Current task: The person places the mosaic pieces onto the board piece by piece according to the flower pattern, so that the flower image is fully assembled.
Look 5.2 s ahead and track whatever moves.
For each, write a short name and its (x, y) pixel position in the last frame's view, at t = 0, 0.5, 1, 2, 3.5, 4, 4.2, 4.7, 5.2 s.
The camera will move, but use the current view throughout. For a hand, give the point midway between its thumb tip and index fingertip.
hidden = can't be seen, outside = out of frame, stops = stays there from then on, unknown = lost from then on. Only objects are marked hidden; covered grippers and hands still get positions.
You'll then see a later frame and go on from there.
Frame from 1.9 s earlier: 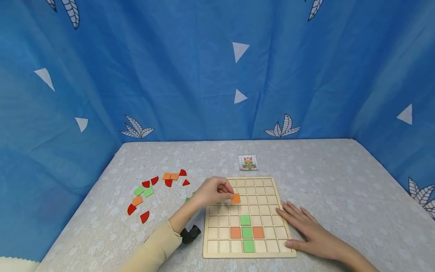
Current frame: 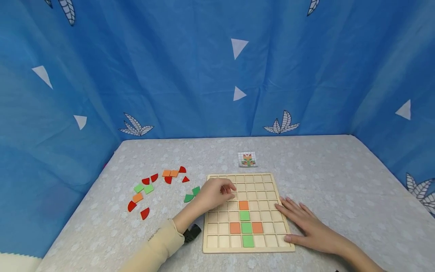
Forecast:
orange square tile: (174, 174) (174, 174) (174, 174) (186, 172) (242, 194) stops
left hand: (234, 195) (178, 171) (172, 174) (183, 173) (241, 193) (240, 197) (241, 195) (217, 175) (166, 167)

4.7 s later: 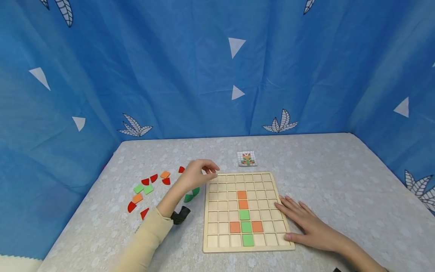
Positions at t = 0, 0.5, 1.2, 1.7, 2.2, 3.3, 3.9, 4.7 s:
orange square tile: (165, 175) (165, 175) (167, 174) (171, 173) (203, 175) (232, 192) stops
left hand: (217, 175) (165, 167) (164, 176) (168, 173) (201, 174) (231, 192) (232, 196) (179, 179)

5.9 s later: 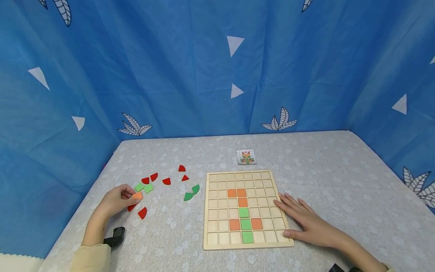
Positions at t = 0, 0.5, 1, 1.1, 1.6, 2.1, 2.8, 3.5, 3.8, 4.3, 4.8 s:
orange square tile: (137, 196) (143, 195) (167, 183) (178, 181) (228, 178) (247, 188) (251, 191) stops
left hand: (133, 201) (136, 197) (162, 184) (173, 181) (224, 180) (245, 186) (250, 189) (250, 188) (232, 177) (150, 176) (133, 190)

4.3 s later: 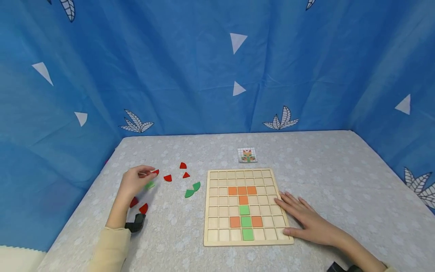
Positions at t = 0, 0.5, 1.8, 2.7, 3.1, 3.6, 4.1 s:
light green square tile: (141, 183) (141, 183) (192, 182) (224, 207) (224, 208) stops
left hand: (152, 173) (134, 187) (188, 185) (222, 207) (221, 209) (220, 208) (163, 178)

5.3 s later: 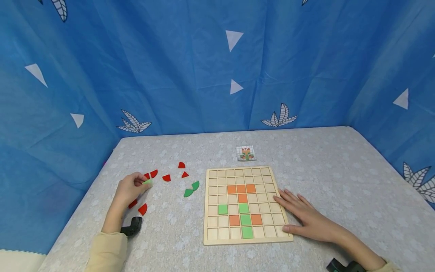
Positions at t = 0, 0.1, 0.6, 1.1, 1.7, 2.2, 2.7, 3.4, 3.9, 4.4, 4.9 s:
light green square tile: (148, 184) (150, 184) (165, 180) (219, 183) (261, 201) (265, 205) stops
left hand: (145, 185) (146, 185) (163, 178) (219, 182) (262, 199) (265, 204) (264, 208) (243, 185) (165, 186) (133, 203) (130, 204)

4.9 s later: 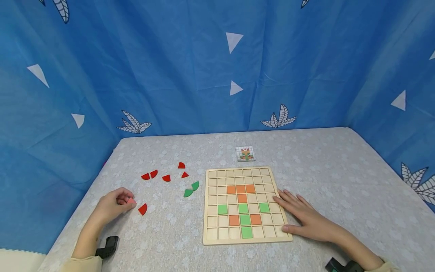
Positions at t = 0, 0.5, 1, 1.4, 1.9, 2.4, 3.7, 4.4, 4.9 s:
red quarter-circle tile: (130, 201) (154, 192) (207, 200) (222, 214) (224, 220) stops
red quarter-circle tile: (143, 209) (143, 209) (143, 209) (143, 209) (143, 209) (143, 209) (143, 207) (153, 203) (200, 198)
left hand: (130, 204) (150, 192) (203, 201) (217, 215) (219, 221) (220, 219) (142, 211) (154, 201) (199, 198)

